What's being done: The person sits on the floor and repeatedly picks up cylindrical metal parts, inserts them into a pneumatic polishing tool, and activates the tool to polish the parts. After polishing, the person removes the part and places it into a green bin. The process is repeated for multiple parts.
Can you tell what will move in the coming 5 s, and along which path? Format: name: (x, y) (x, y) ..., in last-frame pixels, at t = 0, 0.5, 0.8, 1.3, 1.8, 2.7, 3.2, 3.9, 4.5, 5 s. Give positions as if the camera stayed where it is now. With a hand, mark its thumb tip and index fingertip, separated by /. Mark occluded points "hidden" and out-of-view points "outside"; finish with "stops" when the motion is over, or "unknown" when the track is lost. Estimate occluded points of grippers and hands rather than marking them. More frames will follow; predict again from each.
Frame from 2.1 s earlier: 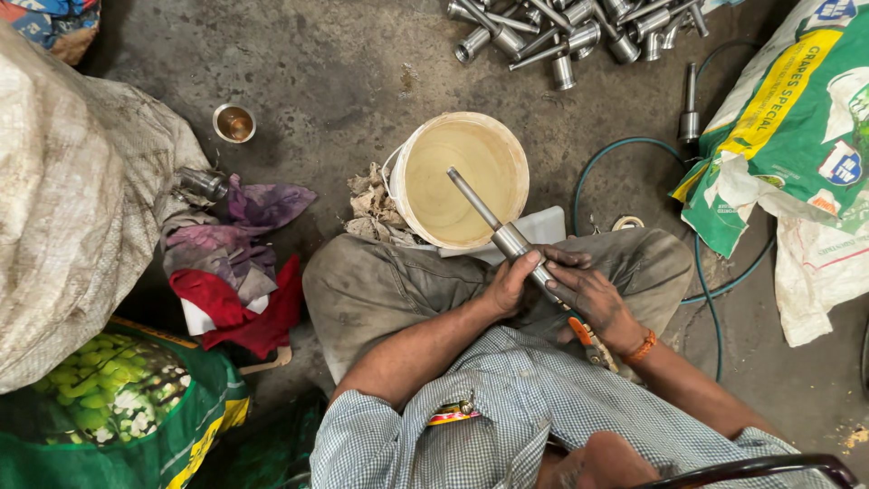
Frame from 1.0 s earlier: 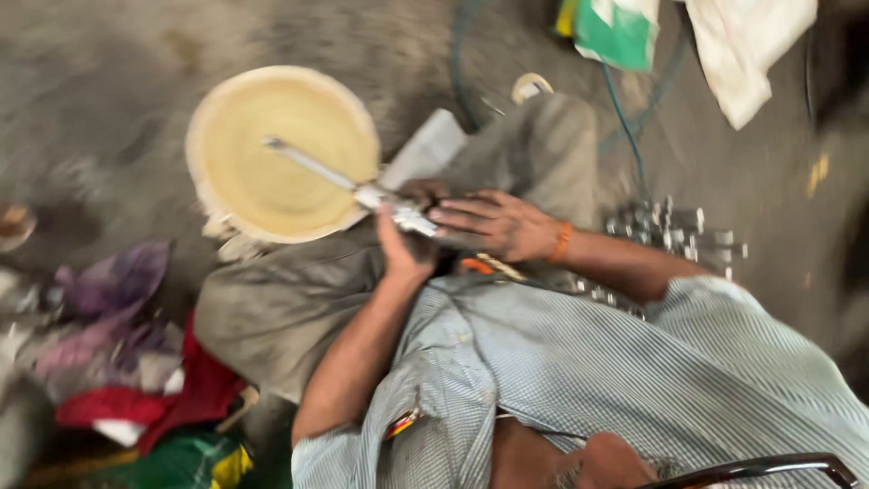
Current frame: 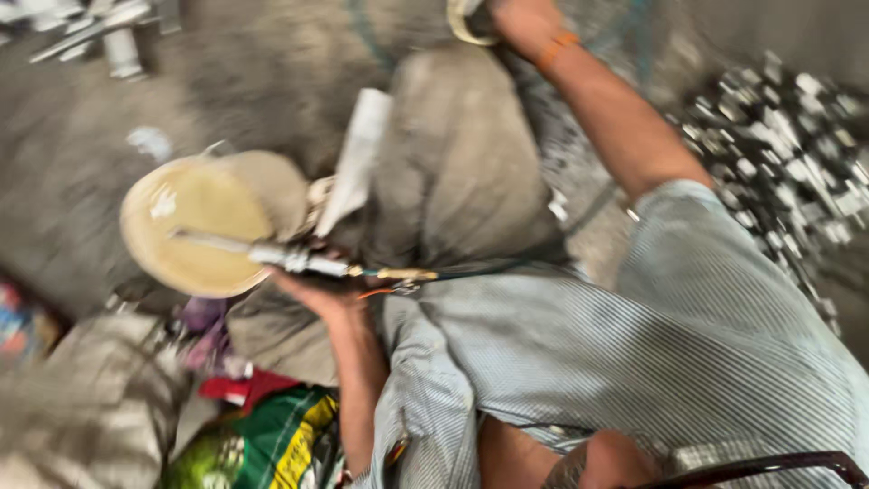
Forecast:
pneumatic tool with orange valve and hose: (326, 266) (351, 246) (340, 254) (325, 272) (323, 274) (338, 249) (341, 247) (337, 258) stops
steel cylindrical part with long stem: (238, 246) (254, 234) (246, 234) (242, 241) (242, 242) (256, 224) (263, 219) (257, 228) (238, 255) (214, 255)
left hand: (261, 269)/(298, 244) (295, 236)/(320, 223) (285, 243)/(314, 224) (274, 257)/(303, 239) (272, 259)/(300, 240) (305, 230)/(316, 226) (308, 220)/(308, 217) (304, 231)/(312, 231) (306, 250)/(303, 235) (276, 254)/(297, 234)

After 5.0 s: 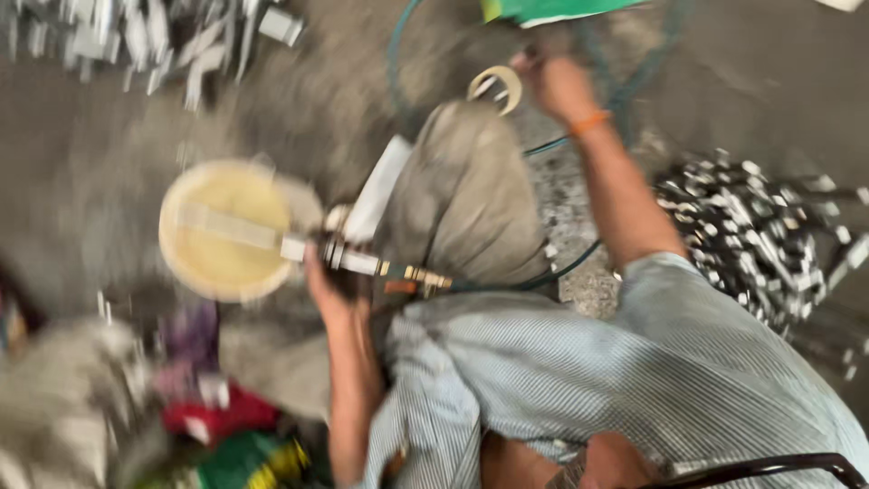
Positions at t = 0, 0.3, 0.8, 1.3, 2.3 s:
pneumatic tool with orange valve and hose: (357, 262) (368, 243) (336, 266) (346, 300) (397, 234)
steel cylindrical part with long stem: (253, 235) (266, 200) (225, 257) (181, 301) (309, 195)
left hand: (306, 245)/(326, 234) (320, 216)/(329, 211) (276, 251)/(292, 244) (266, 331)/(295, 275) (334, 254)/(307, 217)
right hand: (507, 54)/(523, 40) (448, 248)/(408, 264) (444, 259)/(434, 257) (432, 338)/(402, 324) (380, 256)/(358, 224)

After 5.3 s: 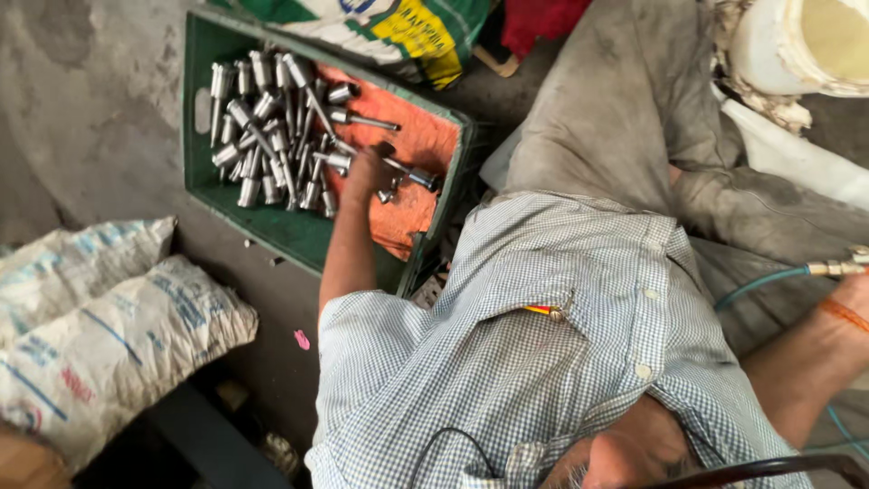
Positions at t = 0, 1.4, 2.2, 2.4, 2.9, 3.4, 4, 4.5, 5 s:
pneumatic tool with orange valve and hose: (855, 266) (741, 150) outside (797, 199) (854, 213) (854, 184) outside outside (818, 246)
steel cylindrical part with long stem: (410, 173) (729, 18) outside outside outside outside outside outside outside
left hand: (413, 168)/(400, 144) (764, 30)/(761, 29) outside outside outside outside (831, 261)/outside outside/(850, 216) outside/(868, 252)
right hand: outside (707, 162)/(777, 116) (842, 168)/outside (781, 205)/(758, 188) (825, 207)/(856, 169) (816, 182)/(849, 143) outside outside (779, 247)/(759, 265)

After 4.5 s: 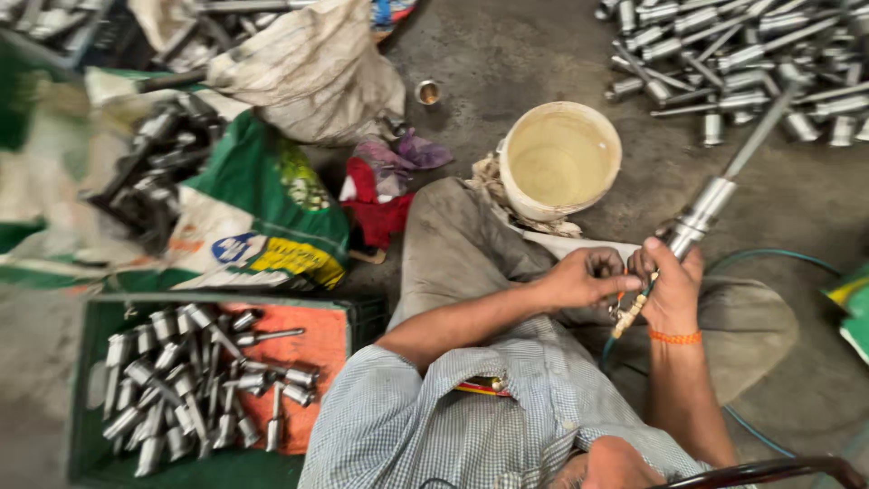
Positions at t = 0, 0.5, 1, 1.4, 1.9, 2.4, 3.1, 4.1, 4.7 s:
pneumatic tool with orange valve and hose: (675, 247) (615, 312) (580, 279) (583, 262) (581, 255) (577, 241) (587, 246) (626, 232) (623, 213)
steel cylindrical part with long stem: (733, 168) (612, 231) (569, 204) (564, 195) (560, 192) (557, 185) (562, 186) (581, 188) (574, 179)
left hand: (636, 288)/(619, 286) (627, 287)/(636, 304) (587, 249)/(606, 262) (579, 225)/(609, 242) (577, 216)/(611, 238) (572, 209)/(614, 231) (568, 205)/(618, 225) (593, 231)/(621, 224) (601, 256)/(622, 247)
right hand: (650, 240)/(660, 236) (601, 322)/(600, 340) (576, 317)/(591, 285) (574, 317)/(596, 265) (574, 308)/(592, 258) (575, 296)/(582, 242) (578, 301)/(599, 246) (681, 240)/(617, 238) (682, 216)/(616, 225)

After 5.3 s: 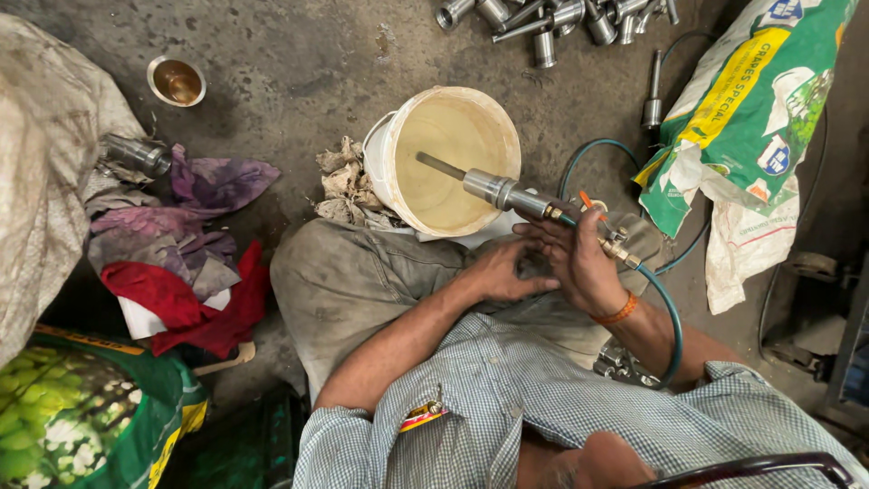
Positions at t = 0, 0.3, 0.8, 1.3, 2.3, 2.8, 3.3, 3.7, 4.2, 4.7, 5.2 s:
pneumatic tool with orange valve and hose: (534, 205) (523, 197) (515, 194) (548, 264) (566, 327) (529, 273) (522, 266) (536, 262) (537, 257) (515, 238) (516, 241)
steel cylindrical part with long stem: (468, 178) (462, 172) (460, 170) (499, 205) (579, 279) (541, 216) (539, 207) (544, 186) (606, 168) outside hidden
left hand: (552, 289)/(544, 251) (552, 285)/(540, 248) (544, 280)/(535, 246) (501, 209)/(533, 216) (642, 325)/(623, 297) (560, 267)/(536, 204) (559, 259)/(536, 185) (546, 215)/(517, 172) (632, 140)/(612, 133) outside (563, 212)/(577, 183)
right hand: (598, 208)/(534, 202) (586, 200)/(530, 194) (576, 199)/(522, 199) (581, 305)/(581, 254) (561, 342)/(536, 337) (512, 289)/(511, 278) (508, 281)/(505, 268) (523, 267)/(524, 243) (526, 268)/(526, 240) (511, 266)/(510, 245) (508, 264)/(511, 240)

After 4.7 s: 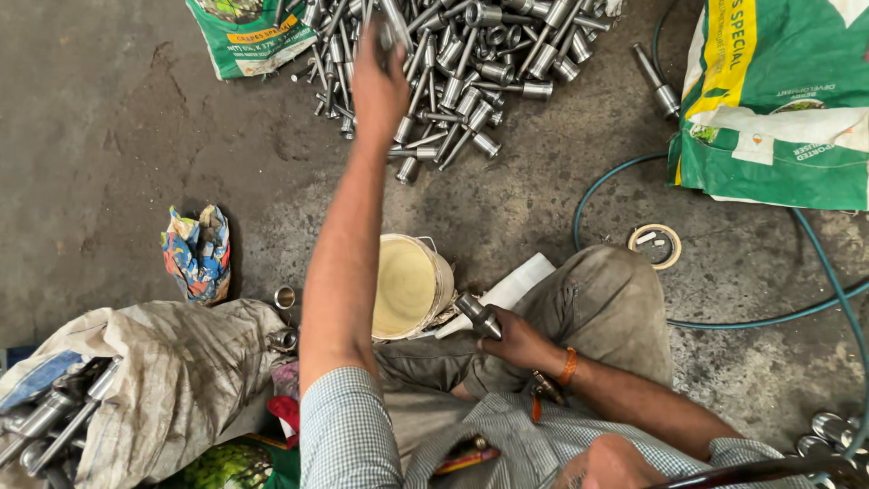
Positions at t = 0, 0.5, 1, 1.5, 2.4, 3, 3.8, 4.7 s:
pneumatic tool with orange valve and hose: (479, 316) (484, 318) (525, 293) (557, 320) (488, 335) (441, 390) (476, 399) (501, 295)
steel cylindrical part with long stem: hidden hidden hidden outside outside (363, 394) (411, 376) (496, 220)
left hand: (401, 30)/outside (409, 300)/(405, 275) outside outside outside (390, 409)/(326, 389) (347, 352)/(341, 308) (532, 402)/(523, 375)
right hand: (479, 344)/(480, 323) (481, 342)/(480, 319) (516, 316)/(526, 312) (523, 287)/(539, 302) (481, 363)/(488, 355) (446, 407)/(436, 371) (470, 433)/(450, 411) (489, 285)/(499, 290)

